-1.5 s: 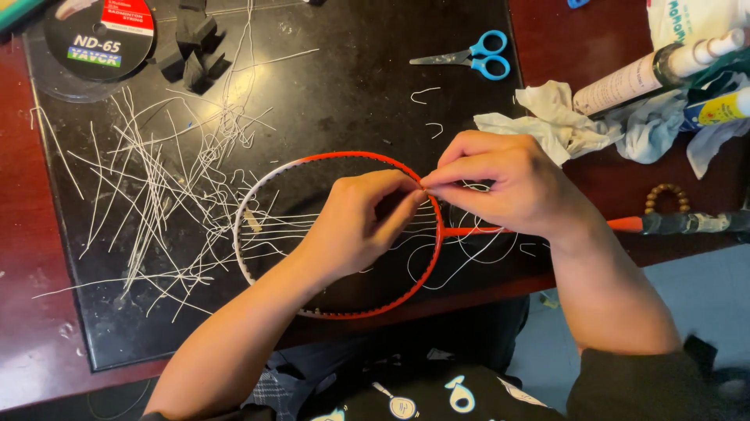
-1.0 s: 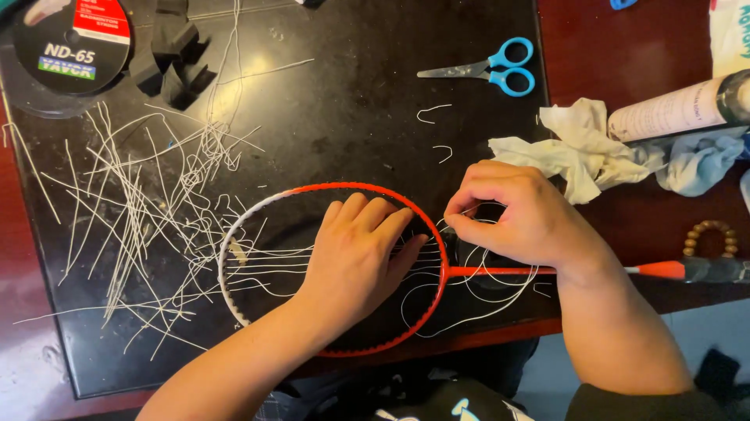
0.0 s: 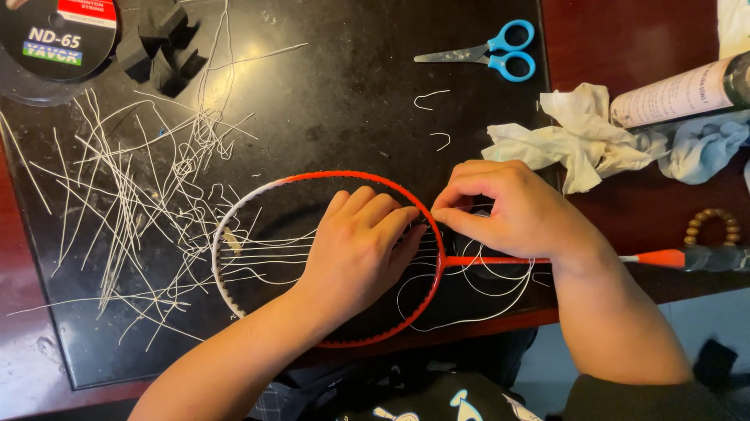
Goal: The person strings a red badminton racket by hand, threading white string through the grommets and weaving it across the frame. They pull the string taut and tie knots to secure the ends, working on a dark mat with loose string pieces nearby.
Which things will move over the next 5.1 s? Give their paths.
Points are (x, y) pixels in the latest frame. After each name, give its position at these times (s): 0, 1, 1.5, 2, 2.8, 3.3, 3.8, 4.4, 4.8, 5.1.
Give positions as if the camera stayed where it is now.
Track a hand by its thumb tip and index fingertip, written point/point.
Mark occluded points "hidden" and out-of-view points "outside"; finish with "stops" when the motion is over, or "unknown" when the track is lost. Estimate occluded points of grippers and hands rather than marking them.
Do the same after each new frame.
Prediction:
red and white badminton racket: (443, 261) (457, 265) (460, 266) (440, 271) (449, 271) (438, 272) (429, 262) (405, 260) stops
long white racket string: (480, 269) (386, 237) (424, 235) (417, 243) (424, 240) (425, 244) (321, 251) (287, 265) (281, 263) (286, 260)
left hand: (419, 233)/(414, 217) (239, 206)/(245, 206) (226, 205)/(251, 192) (208, 202)/(235, 174) (251, 205)/(274, 186) (253, 210)/(275, 199) (250, 205)/(268, 210) (94, 200)/(126, 197) (169, 206)/(171, 200) (200, 226)/(206, 206)
right hand: (444, 217)/(446, 211) (418, 216)/(413, 188) (271, 234)/(269, 225) (275, 226)/(276, 218) (268, 218)/(282, 205) (262, 224)/(283, 213) (269, 229)/(271, 206) (271, 207)/(266, 198) stops

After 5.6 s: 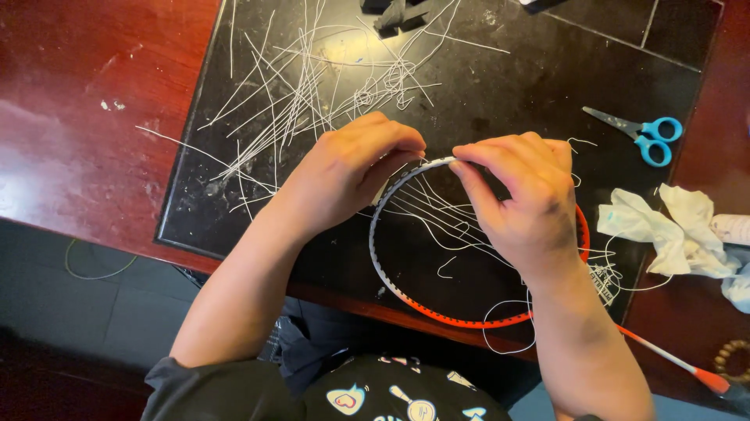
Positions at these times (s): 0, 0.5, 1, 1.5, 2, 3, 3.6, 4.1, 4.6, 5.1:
red and white badminton racket: (584, 260) (590, 260) (596, 262) (598, 262) (599, 263) (602, 262) (603, 246) (609, 251) (602, 267) (589, 288)
long white racket string: (439, 216) (441, 215) (444, 219) (443, 218) (445, 217) (451, 211) (450, 201) (451, 198) (440, 204) (453, 208)
left hand: (412, 159)/(418, 146) (418, 165)/(421, 150) (420, 172)/(425, 155) (416, 173)/(429, 159) (410, 172)/(432, 155) (434, 168)/(446, 148) (440, 164)/(459, 143) (434, 167)/(460, 142) (437, 171)/(463, 130) (434, 177)/(462, 142)
right hand: (455, 164)/(462, 155) (455, 167)/(465, 159) (457, 168)/(467, 160) (456, 171)/(466, 161) (460, 170)/(467, 161) (472, 158)/(480, 145) (472, 164)/(483, 147) (477, 160)/(492, 151) (454, 175)/(468, 158) (496, 198)/(510, 198)

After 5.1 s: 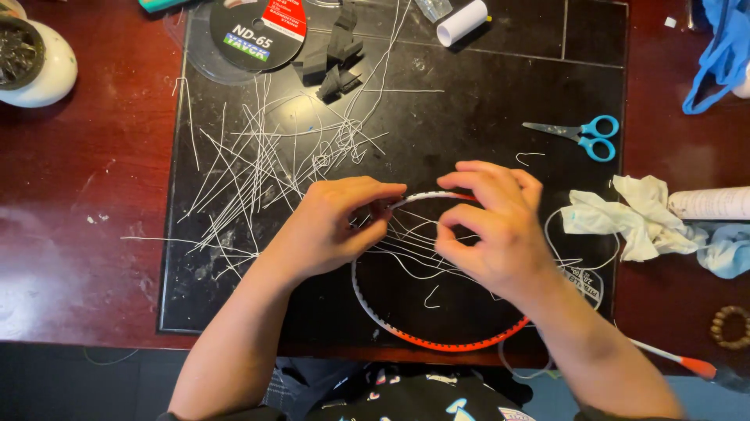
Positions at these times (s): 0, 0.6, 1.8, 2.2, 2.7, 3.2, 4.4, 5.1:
red and white badminton racket: (539, 298) (545, 290) (503, 290) (506, 292) (498, 286) (503, 279) (507, 287) (501, 293)
long white racket string: (416, 243) (400, 252) (473, 208) (502, 237) (419, 220) (381, 242) (468, 220) (422, 224)
left hand: (387, 223)/(403, 190) (388, 223)/(404, 186) (344, 178)/(364, 161) (349, 179)/(365, 162) (350, 175)/(361, 158) (344, 173)/(362, 160) (346, 169)/(357, 154) (339, 172)/(361, 160)
right hand: (448, 229)/(458, 228) (402, 227)/(412, 225) (659, 258)/(663, 253) (734, 292)/(718, 293) (443, 228)/(460, 226) (364, 198)/(371, 188) (608, 244)/(611, 236) (453, 227)/(462, 226)

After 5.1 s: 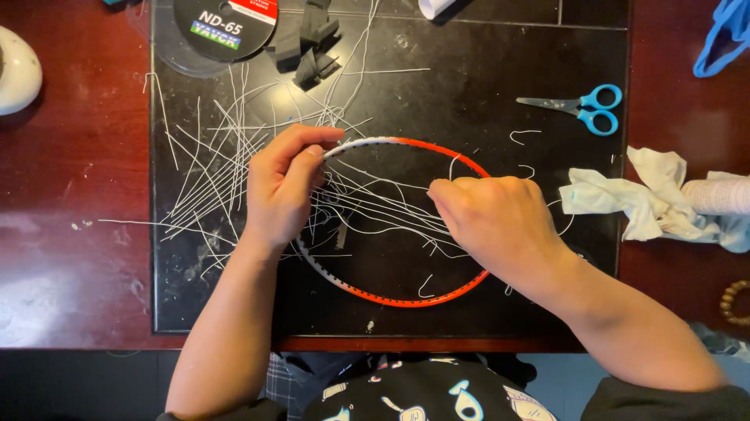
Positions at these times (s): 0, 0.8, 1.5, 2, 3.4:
long white racket string: (410, 199) (459, 181) (462, 217) (416, 215) (475, 186)
right hand: (440, 199)/(450, 197) (613, 204)/(625, 208) (554, 246)/(550, 203) (444, 234)/(445, 215) outside

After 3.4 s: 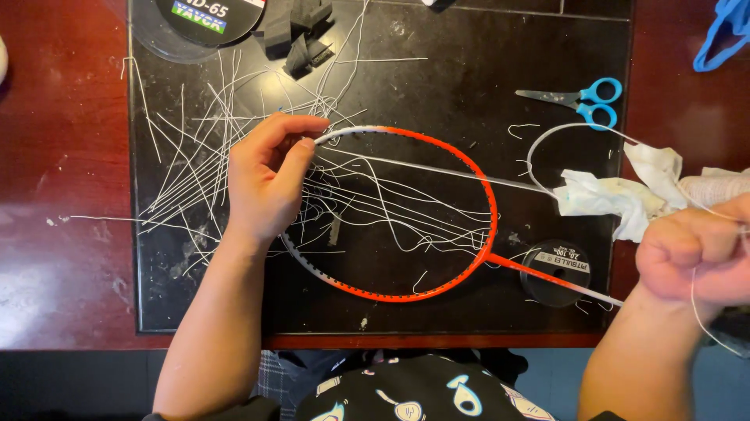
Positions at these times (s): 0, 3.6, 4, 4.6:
red and white badminton racket: (485, 255) (474, 275) (470, 268) (463, 255)
long white racket string: (469, 178) hidden (463, 198) (473, 208)
left hand: (309, 143)/(321, 128) (329, 139)/(333, 126) (312, 125)/(317, 113) (305, 135)/(306, 113)

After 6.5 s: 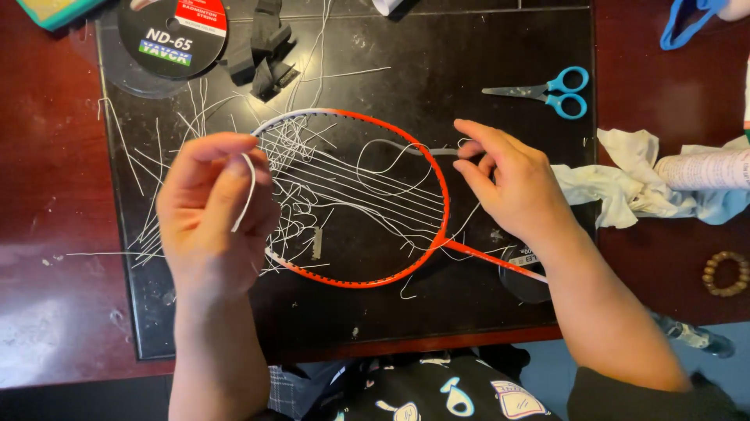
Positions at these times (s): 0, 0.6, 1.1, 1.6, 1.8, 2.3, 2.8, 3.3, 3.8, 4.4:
long white racket string: (369, 181) (343, 223) (337, 183) (405, 196) (356, 179) (342, 177) stops
left hand: (232, 159)/(239, 147) (255, 164)/(255, 167) (409, 191)/(396, 192) (411, 199)/(402, 196) (416, 222)/(433, 184) (419, 202)/(418, 189) (424, 200)/(428, 183) stops
right hand: (460, 166)/(460, 122) (433, 338)/(426, 329) (445, 202)/(433, 173) (435, 198)/(433, 188) (440, 196)/(434, 184) (445, 204)/(445, 172) (443, 207)/(445, 171) (441, 207)/(444, 176) (441, 208)/(442, 176) (443, 191)/(439, 170)

